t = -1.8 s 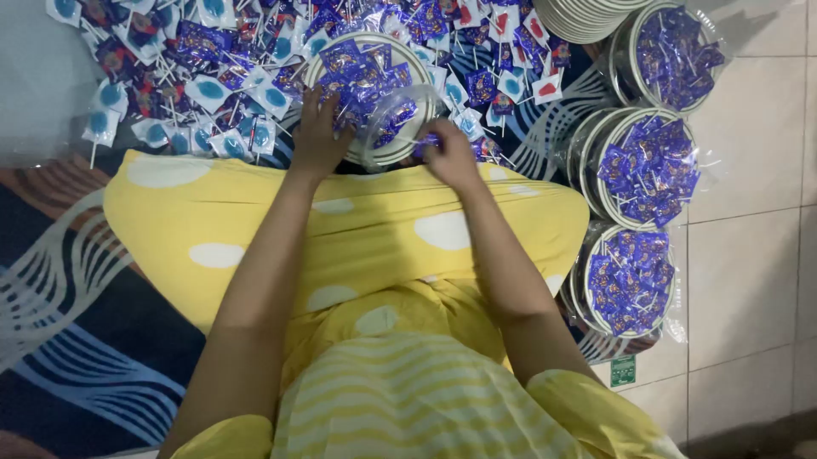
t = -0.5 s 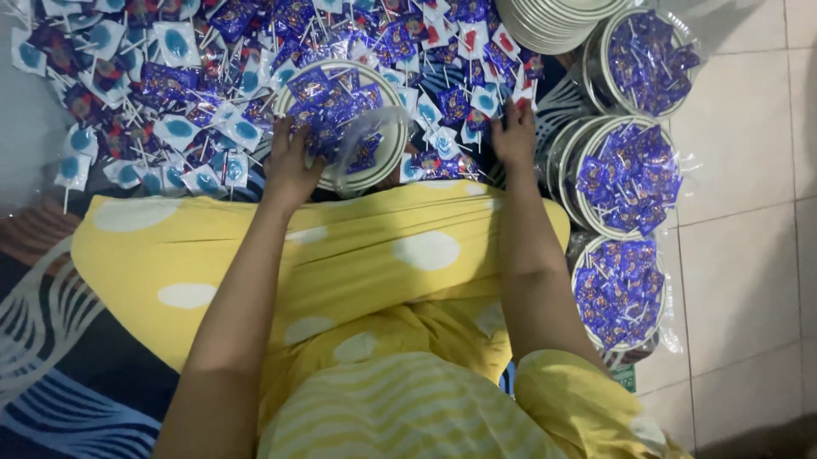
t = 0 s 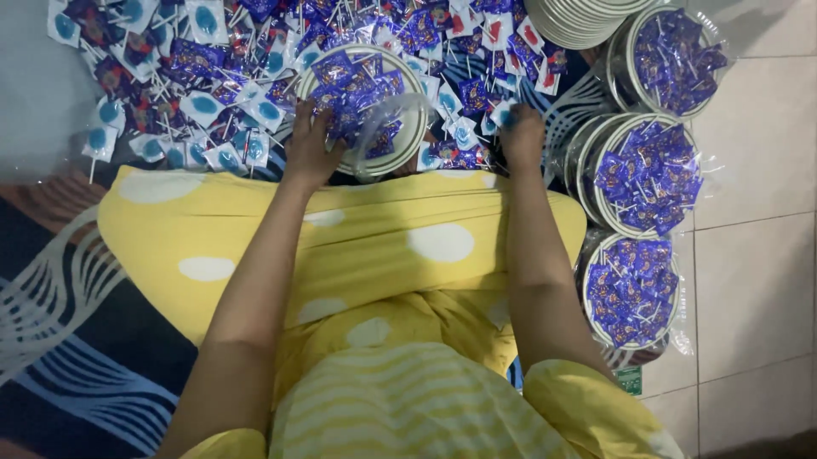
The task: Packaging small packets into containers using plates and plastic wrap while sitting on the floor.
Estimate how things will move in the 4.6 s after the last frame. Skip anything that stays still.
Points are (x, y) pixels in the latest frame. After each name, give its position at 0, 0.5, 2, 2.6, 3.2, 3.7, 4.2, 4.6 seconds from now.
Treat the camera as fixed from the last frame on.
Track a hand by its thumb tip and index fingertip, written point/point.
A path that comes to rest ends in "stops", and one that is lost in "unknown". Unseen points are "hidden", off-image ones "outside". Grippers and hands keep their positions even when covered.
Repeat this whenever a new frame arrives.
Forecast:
blue lollipop in white wrapper: (503, 116) hidden (506, 134) stops
red lollipop in white wrapper: hidden (482, 114) (452, 101) hidden hidden hidden hidden hidden
purple wrapped lollipop: hidden hidden hidden (456, 98) (469, 117) (382, 140) (381, 143) (375, 144)
right hand: (505, 122)/(515, 107) (476, 129)/(500, 109) (440, 120)/(453, 91) (459, 117)/(455, 96) (458, 120)/(463, 116) (401, 145)/(396, 138) (392, 148)/(391, 124) (472, 87)/(465, 83)

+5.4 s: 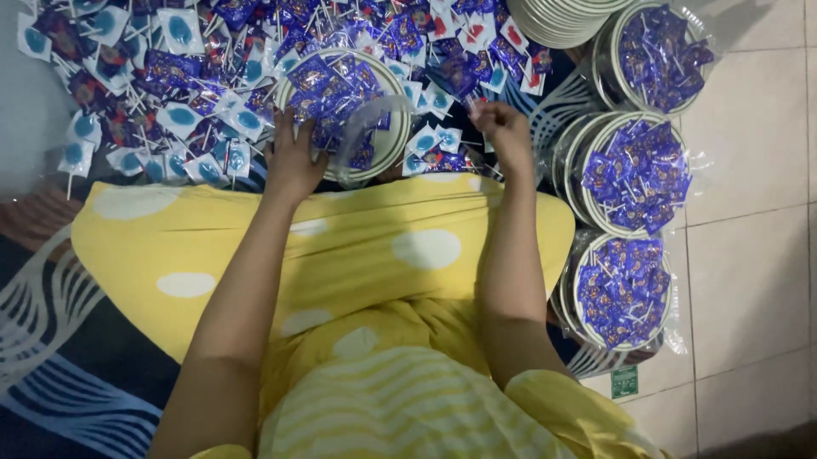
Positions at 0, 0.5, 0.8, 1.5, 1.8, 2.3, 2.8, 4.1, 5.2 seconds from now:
purple wrapped lollipop: (461, 82) (373, 144) (367, 146) hidden hidden hidden hidden hidden hidden
purple wrapped lollipop: hidden hidden hidden (539, 67) (531, 93) (390, 157) (371, 146) hidden hidden
left hand: (323, 155)/(313, 123) (327, 159)/(316, 126) (329, 159)/(316, 125) (331, 154)/(319, 118) (331, 158)/(318, 120) (330, 159)/(315, 122) (339, 168)/(317, 122) (342, 171)/(316, 122) (349, 172)/(320, 118)
right hand: (472, 116)/(470, 109) (384, 143)/(387, 136) (378, 135)/(382, 128) (515, 93)/(534, 79) (517, 106)/(552, 94) (397, 167)/(400, 158) (383, 154)/(377, 138) (415, 158)/(407, 148) (450, 54)/(439, 20)

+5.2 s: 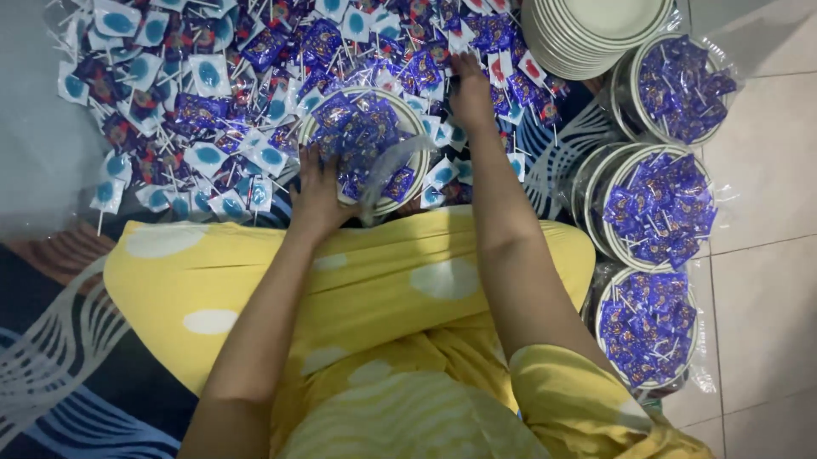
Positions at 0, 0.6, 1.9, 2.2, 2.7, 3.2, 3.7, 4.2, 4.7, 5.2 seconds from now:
purple wrapped lollipop: hidden hidden (461, 67) (471, 93) (390, 190) (380, 188) (384, 183) (384, 183) (384, 183) hidden
purple wrapped lollipop: hidden hidden hidden hidden hidden hidden hidden hidden (441, 151) (382, 181)
left hand: (363, 207)/(335, 154) (359, 208)/(333, 155) (344, 185)/(334, 156) (377, 215)/(351, 177) (352, 189)/(348, 184) (354, 191)/(348, 187) (353, 185)/(348, 192) (355, 178)/(345, 165) (354, 180)/(349, 172) (356, 185)/(349, 185)
right hand: (463, 86)/(453, 54) (496, 143)/(493, 140) (453, 90)/(460, 61) (472, 124)/(467, 98) (407, 194)/(401, 183) (397, 206)/(390, 188) (497, 114)/(489, 93) (489, 82)/(508, 72) (452, 145)/(462, 121) (394, 192)/(388, 177)

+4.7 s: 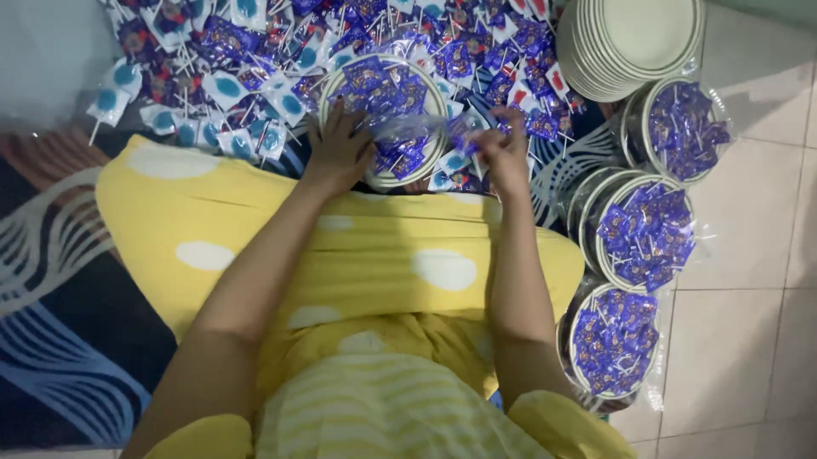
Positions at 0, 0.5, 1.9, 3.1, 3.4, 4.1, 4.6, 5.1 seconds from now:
purple wrapped lollipop: (467, 138) (402, 155) (413, 155) hidden hidden hidden hidden hidden
purple wrapped lollipop: hidden hidden (535, 102) (389, 154) (389, 153) (399, 157) hidden hidden
right hand: (479, 134)/(493, 114) (411, 168)/(408, 153) (534, 111)/(535, 92) (394, 151)/(396, 147) (388, 166)/(390, 162) (486, 110)/(494, 96) (481, 138)/(492, 123) (415, 175)/(415, 161)

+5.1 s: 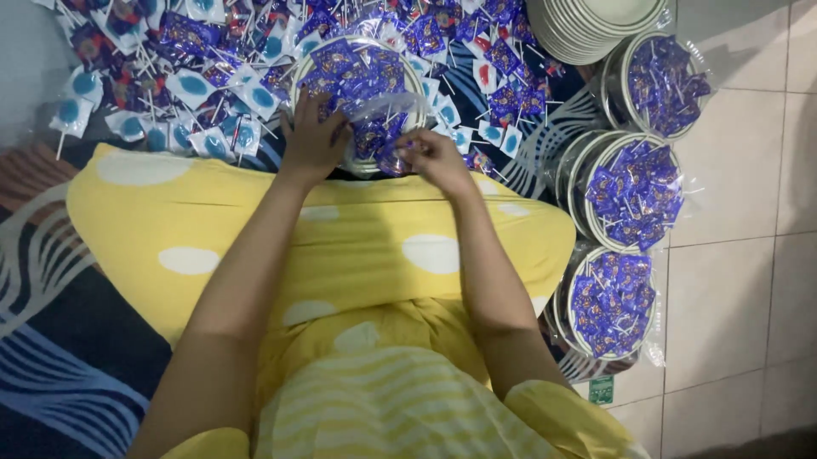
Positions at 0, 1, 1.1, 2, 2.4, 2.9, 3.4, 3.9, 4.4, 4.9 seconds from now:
purple wrapped lollipop: (398, 156) (389, 136) (389, 136) hidden hidden hidden hidden hidden hidden hidden
purple wrapped lollipop: hidden hidden hidden (483, 92) (483, 92) (483, 92) (483, 92) (483, 92) (471, 101) (419, 132)
right hand: (394, 157)/(393, 143) (491, 83)/(489, 65) (478, 101)/(489, 73) (386, 139)/(380, 122) (384, 154)/(389, 123) (388, 144)/(395, 120) (387, 150)/(389, 119) (498, 111)/(509, 74) (461, 108)/(471, 93) (420, 146)/(416, 130)

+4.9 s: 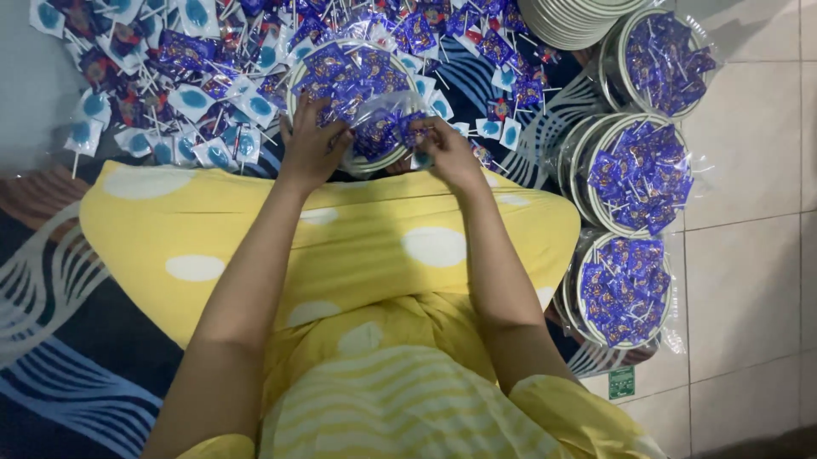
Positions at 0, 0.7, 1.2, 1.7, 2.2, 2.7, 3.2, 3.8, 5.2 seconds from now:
purple wrapped lollipop: (411, 130) (396, 124) (396, 124) hidden hidden hidden hidden hidden hidden
purple wrapped lollipop: hidden hidden (481, 68) (407, 116) (373, 139) (370, 136) (381, 142) hidden hidden
purple wrapped lollipop: hidden hidden hidden hidden hidden hidden hidden (471, 94) (377, 139)
left hand: (351, 135)/(346, 131) (352, 136)/(347, 130) (350, 134)/(349, 131) (354, 138)/(347, 133) (360, 149)/(351, 140) (352, 146)/(345, 135) (338, 123)/(339, 130) (339, 119)/(339, 129) (330, 127)/(320, 102)
right hand: (414, 145)/(409, 128) (448, 109)/(439, 97) (465, 88)/(481, 62) (419, 126)/(419, 113) (369, 148)/(367, 140) (355, 145)/(364, 133) (463, 79)/(462, 59) (458, 102)/(465, 95) (391, 139)/(380, 139)

